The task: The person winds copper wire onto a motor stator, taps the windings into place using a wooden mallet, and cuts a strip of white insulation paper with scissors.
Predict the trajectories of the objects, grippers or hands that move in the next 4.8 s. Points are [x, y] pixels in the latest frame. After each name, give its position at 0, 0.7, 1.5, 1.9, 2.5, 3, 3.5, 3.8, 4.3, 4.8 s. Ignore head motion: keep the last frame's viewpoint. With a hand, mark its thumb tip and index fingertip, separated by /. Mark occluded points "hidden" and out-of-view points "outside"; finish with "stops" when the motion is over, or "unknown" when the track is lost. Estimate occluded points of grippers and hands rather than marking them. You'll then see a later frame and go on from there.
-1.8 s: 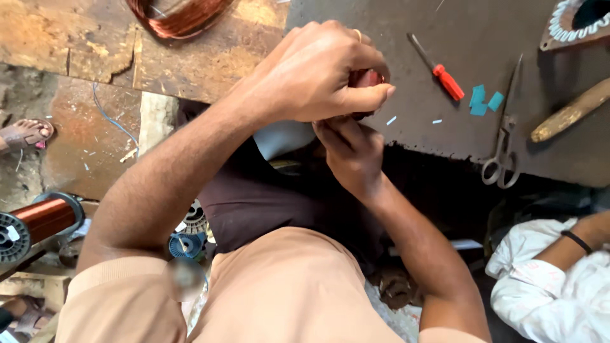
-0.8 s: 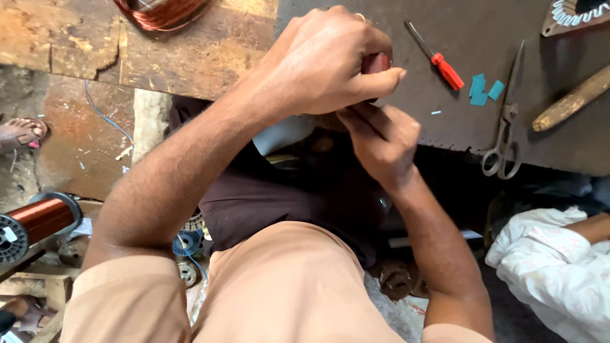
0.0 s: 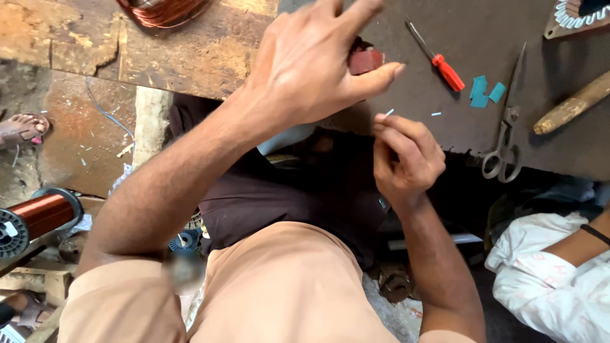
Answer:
copper-wound motor stator: [363, 60] [334, 85] [347, 89] [338, 83] [338, 44] [339, 51] [345, 52] [345, 52] [335, 61] [338, 58]
wooden mallet stick: [575, 103] [575, 103] [575, 103] [598, 98] [469, 138] [401, 134] [337, 130] [364, 127] [559, 302] [343, 144]
left hand: [395, 72]/[377, 8] [321, 134]/[313, 84] [323, 72]/[340, 2] [353, 134]/[299, 66] outside outside outside outside outside outside
right hand: [373, 122]/[372, 123] [330, 136]/[350, 105] [427, 73]/[402, 28] [571, 111]/[588, 116] [468, 188]/[452, 167] [387, 192]/[401, 157] [351, 179]/[359, 154] [366, 164]/[378, 140] [447, 229]/[452, 195] [358, 189]/[359, 170]

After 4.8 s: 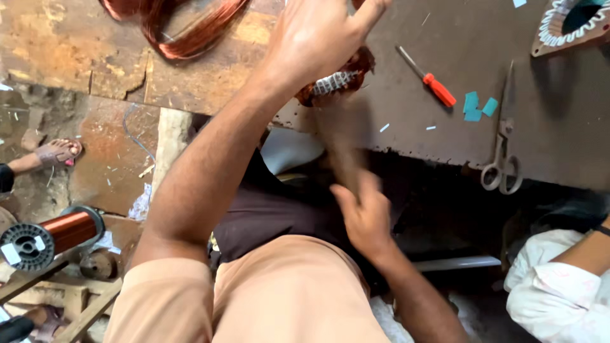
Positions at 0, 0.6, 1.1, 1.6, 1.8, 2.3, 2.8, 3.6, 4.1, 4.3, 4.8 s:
copper-wound motor stator: [338, 76] [328, 89] [337, 75] [326, 70] [331, 74] [321, 75] [341, 69] [333, 60] [325, 71] [317, 66] [345, 64]
wooden mallet stick: [343, 152] [426, 184] [347, 143] [494, 240] [344, 153] [423, 174] [351, 144] [422, 150] [401, 144] [406, 146] [531, 321]
left hand: outside/[363, 2] [321, 56]/[334, 22] outside/[347, 11] outside outside [304, 41]/[322, 12] outside [334, 29]/outside outside/[363, 22] outside/[329, 3] outside
right hand: [359, 195]/[359, 178] [397, 214]/[392, 188] [354, 186]/[368, 186] [380, 230]/[381, 200] [351, 196]/[353, 182] [392, 207]/[394, 185] [351, 184]/[358, 179] [401, 194]/[399, 178] [388, 188]/[384, 178] [390, 192]/[386, 181] [489, 286]/[476, 248]

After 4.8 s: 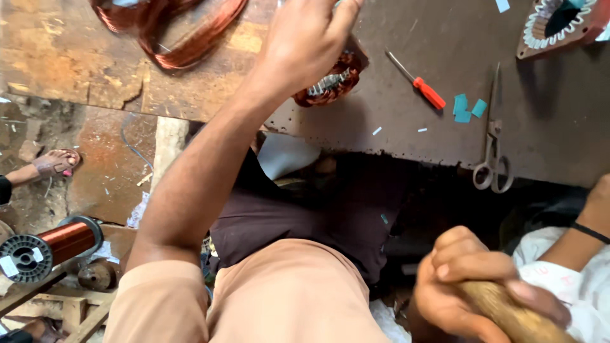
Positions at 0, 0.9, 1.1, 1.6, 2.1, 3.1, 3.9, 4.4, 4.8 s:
copper-wound motor stator: [334, 76] [334, 78] [322, 72] [338, 87] [345, 86] [351, 79] [358, 82] [343, 95] [352, 78]
wooden mallet stick: [510, 313] [383, 149] [419, 156] [372, 160] [367, 152] [526, 278] [435, 164] [423, 161] [365, 146]
left hand: outside/[346, 6] [362, 15]/[341, 13] [308, 46]/[321, 16] [370, 5]/[352, 8] [377, 9]/outside [384, 8]/[364, 13] [402, 46]/[387, 26] [382, 39]/[371, 34] outside/[362, 9]
right hand: [474, 283]/[461, 247] [380, 189]/[384, 178] [390, 199]/[386, 185] [374, 203]/[380, 191] [366, 183]/[384, 166] [428, 279]/[429, 235] [408, 207]/[407, 192] [403, 211]/[401, 194] [364, 186]/[380, 178]

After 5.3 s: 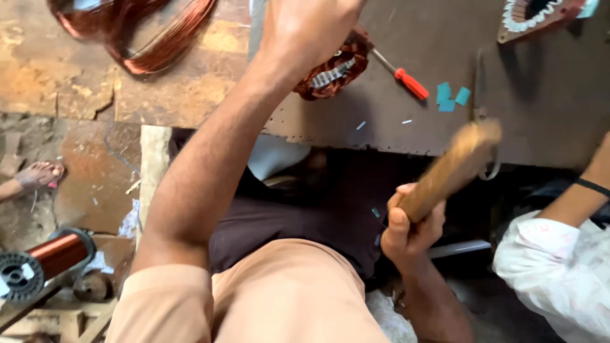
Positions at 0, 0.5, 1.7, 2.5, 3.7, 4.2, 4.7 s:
copper-wound motor stator: [335, 69] [341, 74] [318, 86] [315, 86] [323, 96] stops
wooden mallet stick: [448, 173] [374, 139] [453, 48] stops
left hand: outside/[348, 8] outside [311, 132]/[306, 112] [305, 146]/[311, 107] [316, 137]/[310, 118] [313, 139]/[310, 118] [318, 131]/[311, 118]
right hand: [397, 206]/[407, 184] [377, 178]/[383, 171] [320, 134]/[324, 109] [343, 125]/[329, 105] [330, 155]/[323, 120] [326, 143]/[326, 115] [323, 135]/[324, 117]

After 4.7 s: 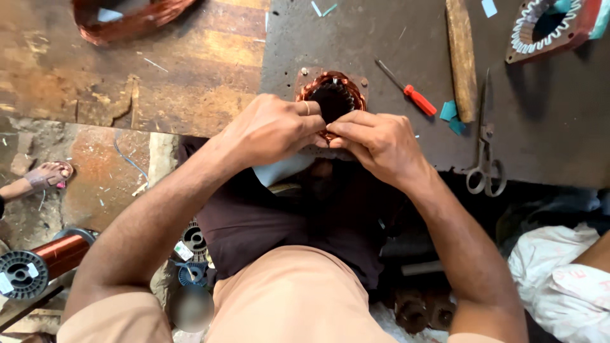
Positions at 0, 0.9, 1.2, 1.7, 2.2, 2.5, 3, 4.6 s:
copper-wound motor stator: [331, 105] [327, 120] [329, 116] [330, 113] [335, 121] [334, 121] [340, 146] hidden
left hand: [325, 140]/[318, 126] [312, 161]/[302, 147] [312, 160]/[303, 138] [314, 163]/[308, 141] [324, 145]/[314, 116] [327, 102]/[319, 92] [317, 93]/[309, 87] [291, 119]/[291, 113]
right hand: [330, 144]/[331, 126] [324, 163]/[328, 147] [326, 177]/[326, 143] [331, 163]/[332, 141] [351, 135]/[356, 123] [350, 100]/[353, 94] [340, 191]/[341, 164] [360, 207]/[362, 206]

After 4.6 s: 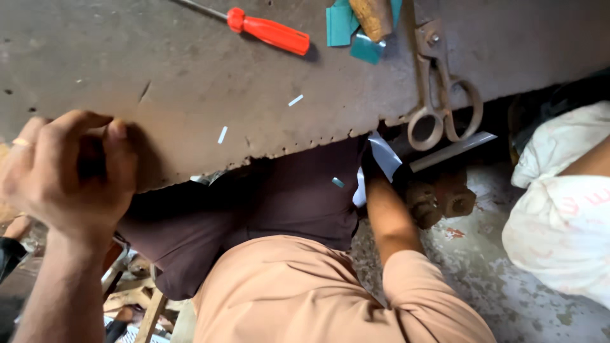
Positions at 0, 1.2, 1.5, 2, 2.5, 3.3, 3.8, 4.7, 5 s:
unwound red stator with white slot liners: hidden hidden [178, 104] [137, 113] [132, 113] [188, 110] [221, 130] [187, 99] [178, 70]
white insulation paper sheet: [53, 304] [53, 304] [53, 304] [53, 304] [53, 304] hidden hidden [178, 182] [140, 327]
left hand: [100, 137]/[92, 129] [84, 156]/[73, 158] [20, 151]/[32, 134] [128, 171]/outside [103, 172]/outside [125, 182]/outside [124, 180]/outside [119, 183]/outside outside

